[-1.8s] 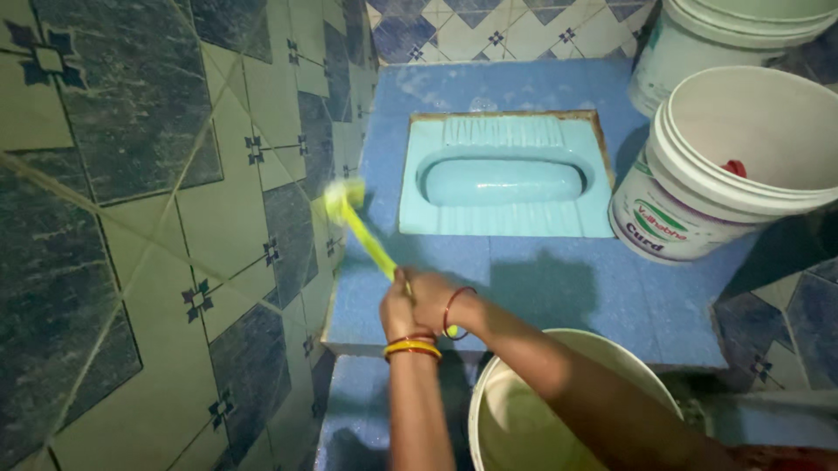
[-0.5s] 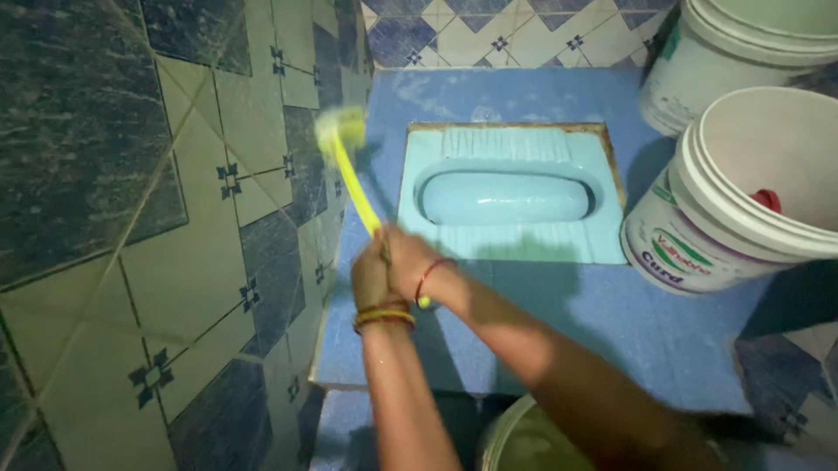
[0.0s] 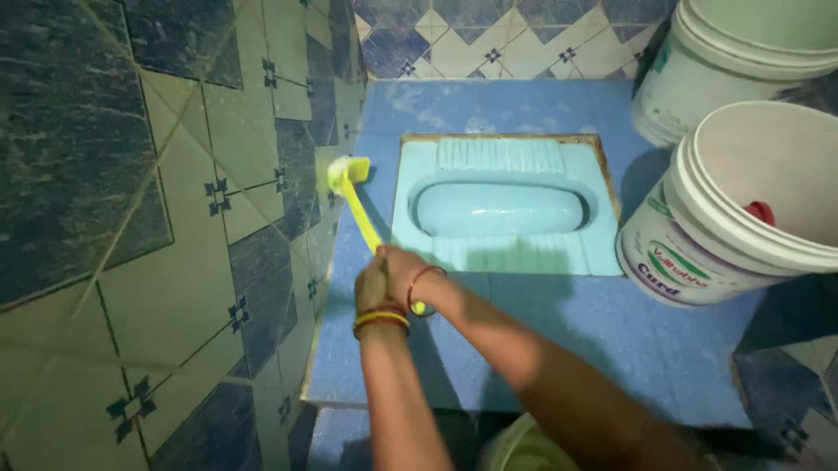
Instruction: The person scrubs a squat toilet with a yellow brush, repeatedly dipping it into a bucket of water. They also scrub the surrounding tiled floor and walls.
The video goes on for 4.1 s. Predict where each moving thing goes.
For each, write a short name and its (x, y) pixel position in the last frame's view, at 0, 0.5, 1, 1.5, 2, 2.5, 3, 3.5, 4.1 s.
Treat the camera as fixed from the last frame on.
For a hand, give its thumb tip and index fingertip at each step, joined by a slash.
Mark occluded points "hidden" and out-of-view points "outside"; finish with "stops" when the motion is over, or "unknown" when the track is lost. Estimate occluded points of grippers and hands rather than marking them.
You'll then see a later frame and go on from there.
yellow toilet brush: (364, 222) (348, 151) (290, 89) (235, 141) (301, 217) (326, 269) (361, 273) (371, 349) (377, 286)
left hand: (375, 237)/(394, 243) (366, 212)/(377, 219) (325, 165)/(345, 162) (282, 268)/(297, 259) (322, 323)/(332, 314) (331, 339)/(344, 337) (363, 320)/(351, 310) (314, 210)/(285, 185) (331, 191)/(310, 176)
right hand: (381, 278)/(377, 251) (358, 230)/(354, 203) (337, 201)/(340, 149) (299, 304)/(307, 237) (321, 347)/(328, 306) (326, 364)/(330, 345) (375, 331)/(384, 317) (440, 393)/(436, 381) (426, 334)/(430, 335)

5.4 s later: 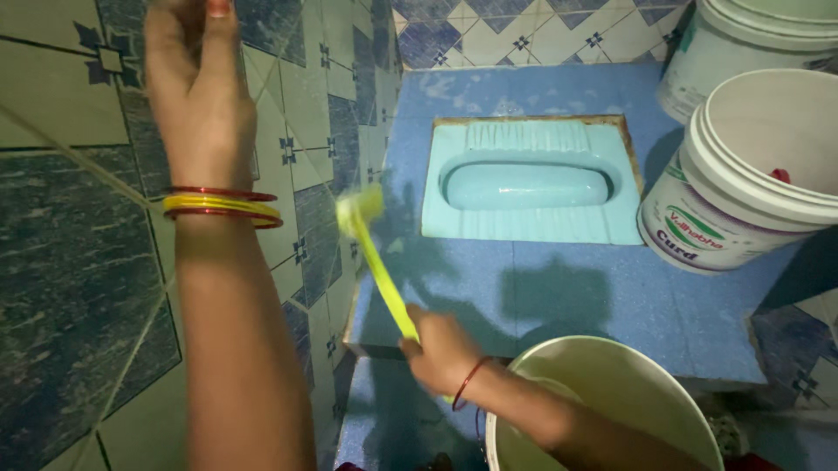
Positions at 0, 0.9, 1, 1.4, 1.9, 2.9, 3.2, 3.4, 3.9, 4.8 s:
yellow toilet brush: (380, 275) (413, 181) (415, 158) (589, 117) (456, 114) (613, 121) (640, 135) (632, 142) (636, 135) (837, 147)
white curd bucket with purple label: (744, 173) (744, 173) (744, 173) (744, 173) (744, 173) (744, 173) (744, 173) (744, 173) (791, 151) (684, 202)
left hand: (220, 3)/outside (387, 109)/(369, 97) (391, 113)/(376, 102) (404, 122)/(392, 111) (418, 131)/(409, 121) (455, 125)/(444, 117) (627, 150)/(616, 110) (727, 198)/(747, 135) (816, 144)/(824, 95) (673, 276)/(677, 241)
right hand: (400, 339)/(406, 316) (444, 223)/(443, 216) (442, 195)/(442, 191) (590, 149)/(596, 149) (489, 149)/(487, 139) (607, 162)/(615, 147) (638, 185)/(645, 177) (635, 191)/(642, 185) (618, 197)/(624, 191) outside

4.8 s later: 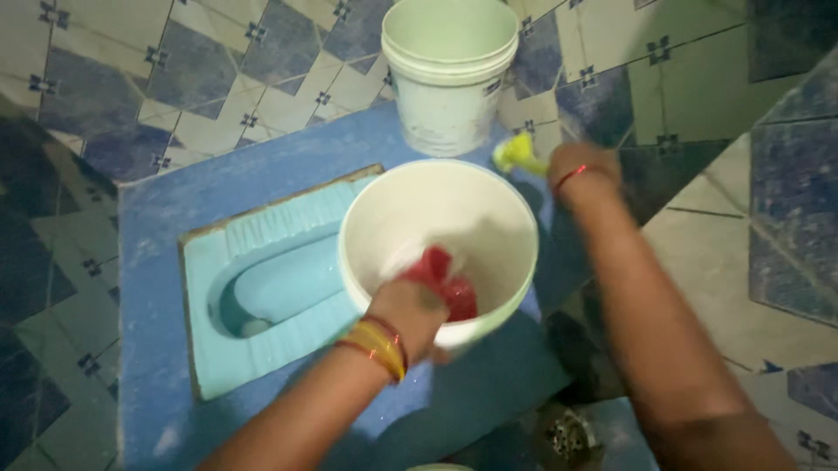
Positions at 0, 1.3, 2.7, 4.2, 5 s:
yellow toilet brush: (528, 158) (476, 191) (503, 155) hidden (523, 195)
white curd bucket with purple label: (439, 255) (374, 314) stops
left hand: (444, 359)/(438, 314) (457, 181)/(452, 175) (452, 211)/(451, 207) (448, 176)/(451, 173) (437, 161)/(435, 142)
right hand: (563, 176)/(566, 169) (513, 227)/(512, 239) (508, 195)/(511, 191) (507, 194)/(501, 191) (530, 239)/(533, 241)

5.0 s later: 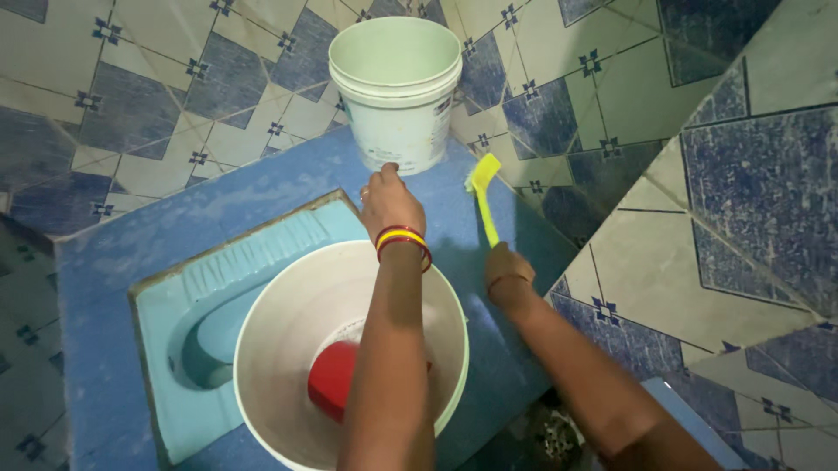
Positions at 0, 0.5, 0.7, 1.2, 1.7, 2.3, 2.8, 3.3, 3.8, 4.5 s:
yellow toilet brush: (484, 209) (462, 172) (437, 196) (459, 193) (494, 164) (537, 98) (530, 78) (539, 68) (494, 110) (466, 113)
left hand: (397, 186)/(393, 167) (401, 187)/(401, 168) (401, 185)/(400, 165) (403, 181)/(401, 166) (413, 182)/(411, 169) (417, 183)/(413, 176) (420, 179)/(415, 173) (461, 183)/(451, 133) (482, 185)/(464, 143) (469, 176)/(449, 138)
right hand: (495, 252)/(499, 253) (473, 220)/(476, 218) (459, 241)/(462, 236) (483, 234)/(487, 231) (496, 213)/(510, 212) (505, 180)/(504, 198) (512, 153)/(507, 176) (509, 147)/(509, 163) (497, 175)/(495, 187) (472, 147)/(456, 158)

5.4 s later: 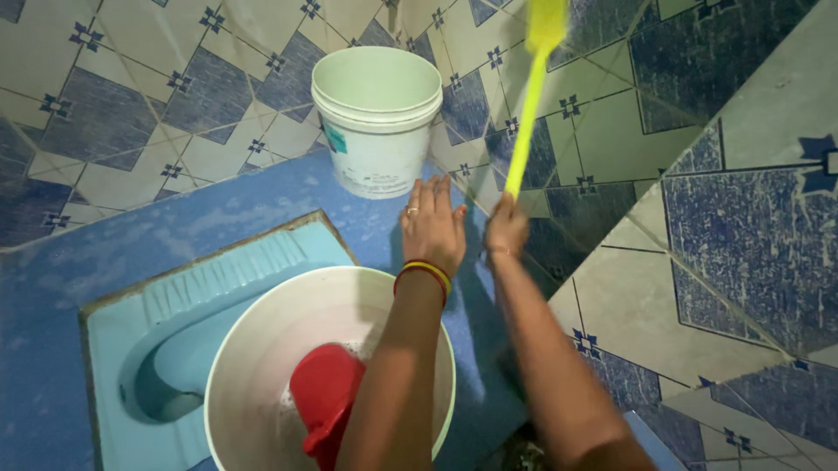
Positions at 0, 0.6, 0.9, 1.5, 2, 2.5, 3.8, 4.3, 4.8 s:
yellow toilet brush: (530, 111) (513, 151) (492, 239) (498, 114) (346, 192) (324, 306) (242, 335) (219, 345) (263, 319)
white curd bucket with purple label: (330, 377) (330, 377) (330, 377) (431, 276) (485, 244) stops
left hand: (460, 209)/(444, 177) (458, 210)/(439, 179) (446, 306)/(367, 274) (501, 334)/(514, 284) (364, 331)/(353, 306) (311, 436)/(273, 410) (274, 425)/(222, 412) (280, 425)/(230, 409) (278, 421)/(231, 406)
right hand: (510, 198)/(493, 218) (499, 235)/(484, 254) (485, 284)/(474, 304) (499, 207)/(514, 198) (395, 245)/(400, 238) (363, 347)/(368, 344) (288, 378)/(298, 358) (290, 389)/(290, 358) (296, 373)/(307, 354)

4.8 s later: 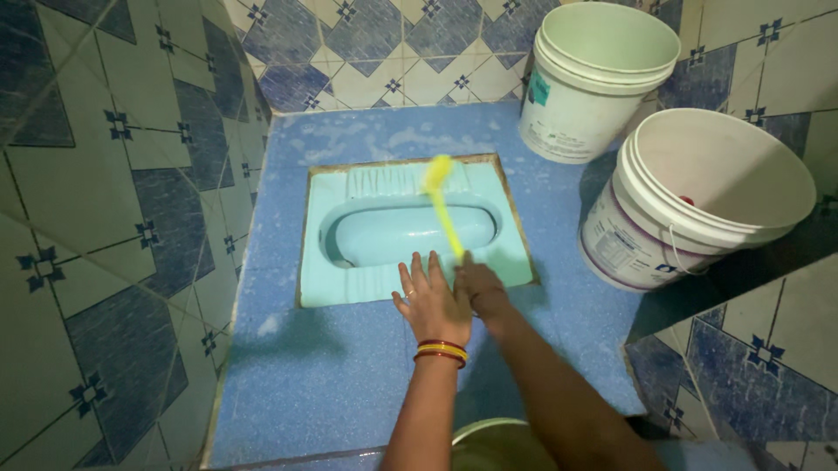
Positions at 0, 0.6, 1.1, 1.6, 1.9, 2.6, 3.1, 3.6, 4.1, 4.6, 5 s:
yellow toilet brush: (445, 218) (376, 218) (506, 196) (514, 194) (528, 221) (521, 245) (385, 289) (351, 222) (420, 194) (485, 203) (455, 222)
left hand: (460, 277)/(430, 253) (451, 270)/(423, 241) (458, 267)/(434, 248) (478, 290)/(452, 268) (477, 293)/(453, 272) (441, 329)/(429, 318) (433, 285)/(407, 268) (401, 273)/(383, 256) (394, 269)/(378, 251) (421, 272)/(393, 259) (426, 273)/(398, 259)
right hand: (457, 269)/(468, 261) (417, 268)/(418, 258) (539, 226)/(543, 224) (550, 221)/(549, 221) (591, 261)/(585, 252) (563, 292)/(561, 289) (495, 329)/(480, 313) (385, 266)/(389, 240) (423, 233)/(436, 218) (484, 246)/(495, 238) (466, 281)/(482, 257)

